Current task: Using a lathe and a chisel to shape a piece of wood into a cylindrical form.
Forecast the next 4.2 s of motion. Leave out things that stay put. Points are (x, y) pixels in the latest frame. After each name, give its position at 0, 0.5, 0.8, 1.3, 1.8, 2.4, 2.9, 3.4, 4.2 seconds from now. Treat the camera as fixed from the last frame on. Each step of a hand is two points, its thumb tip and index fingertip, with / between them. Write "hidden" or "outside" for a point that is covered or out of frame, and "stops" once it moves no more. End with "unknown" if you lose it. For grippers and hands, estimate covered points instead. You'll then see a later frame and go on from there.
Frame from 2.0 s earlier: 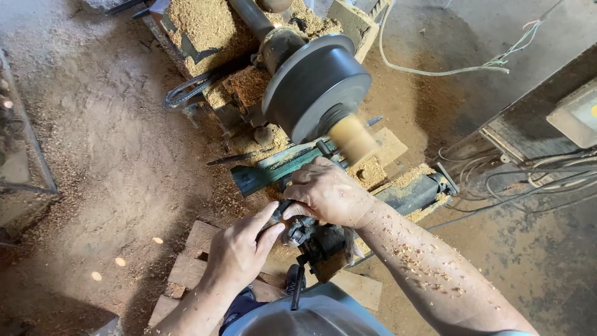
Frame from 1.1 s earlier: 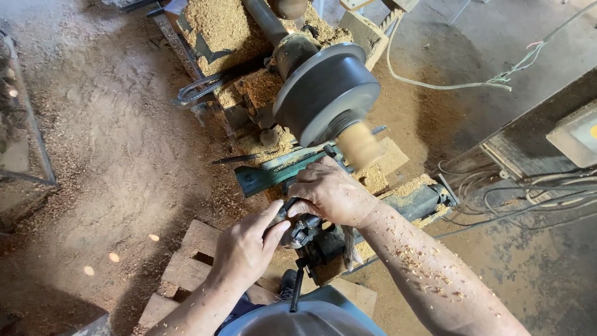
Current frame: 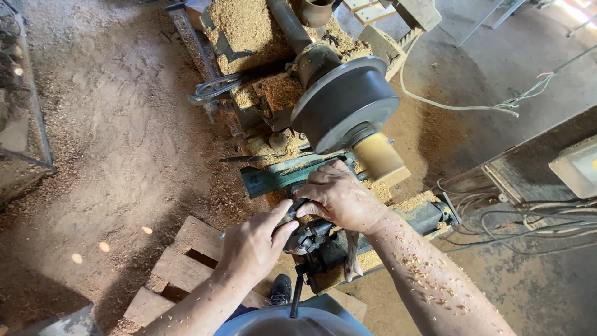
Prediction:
right hand: (298, 212)/(297, 197) (296, 214)/(293, 194) (295, 214)/(293, 193) (295, 213)/(291, 193) (295, 213)/(292, 194) (296, 212)/(295, 195) (297, 214)/(298, 197) (297, 214)/(304, 201) (301, 212)/(308, 203)

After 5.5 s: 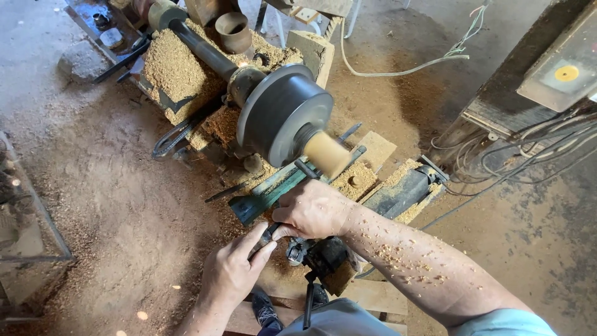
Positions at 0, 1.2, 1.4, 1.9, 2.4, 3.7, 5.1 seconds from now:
right hand: (275, 233)/(287, 220) (276, 240)/(291, 222) (277, 237)/(290, 221) (276, 237)/(289, 220) (274, 236)/(285, 220) (270, 233)/(278, 218) (278, 227)/(272, 217)

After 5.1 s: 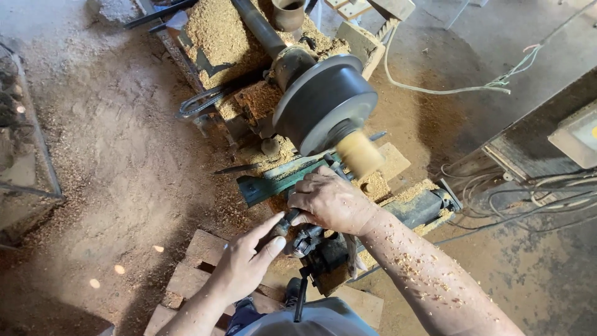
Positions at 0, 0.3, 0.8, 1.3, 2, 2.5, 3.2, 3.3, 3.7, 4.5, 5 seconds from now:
right hand: (296, 217)/(292, 205) (298, 218)/(295, 204) (299, 213)/(300, 203) (290, 208)/(297, 205) (285, 207)/(297, 206) (287, 208)/(298, 207) (287, 207)/(297, 204) (289, 210)/(295, 204) (286, 209)/(300, 207) (286, 206)/(296, 203) (286, 203)/(299, 203)

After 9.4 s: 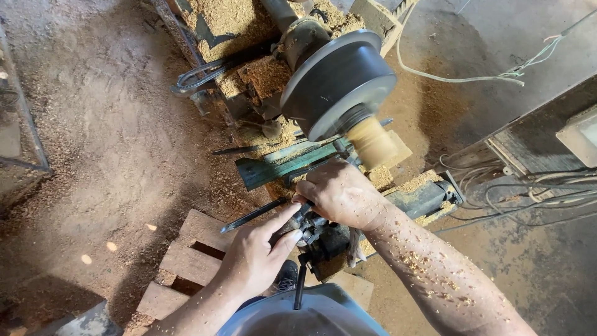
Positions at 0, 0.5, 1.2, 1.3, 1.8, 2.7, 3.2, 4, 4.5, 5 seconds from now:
right hand: (291, 195)/(310, 197) (292, 196)/(310, 194) (303, 187)/(309, 191) (307, 188)/(306, 189) (299, 189)/(300, 186) (294, 195)/(313, 197) stops

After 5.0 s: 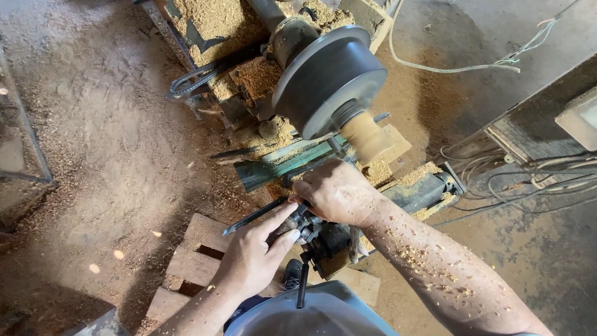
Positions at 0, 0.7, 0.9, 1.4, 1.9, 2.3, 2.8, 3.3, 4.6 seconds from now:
long dark metal chisel: (301, 207) (302, 205) (303, 204) (304, 202) (303, 202) (298, 206) (300, 209) (303, 215) (295, 221)
left hand: (294, 234)/(294, 203) (295, 232)/(294, 200) (297, 230)/(296, 199) (301, 228)/(296, 196) (301, 228)/(298, 197) (291, 232)/(293, 200) (291, 233)/(294, 202) (296, 239)/(294, 209) (294, 237)/(285, 213)
right hand: (292, 195)/(307, 192) (295, 191)/(308, 192) (294, 191)/(308, 190) (293, 189)/(306, 189) (293, 189)/(305, 190) (285, 193)/(305, 198) (290, 201)/(310, 199) (298, 209)/(310, 198) (292, 220)/(311, 210)

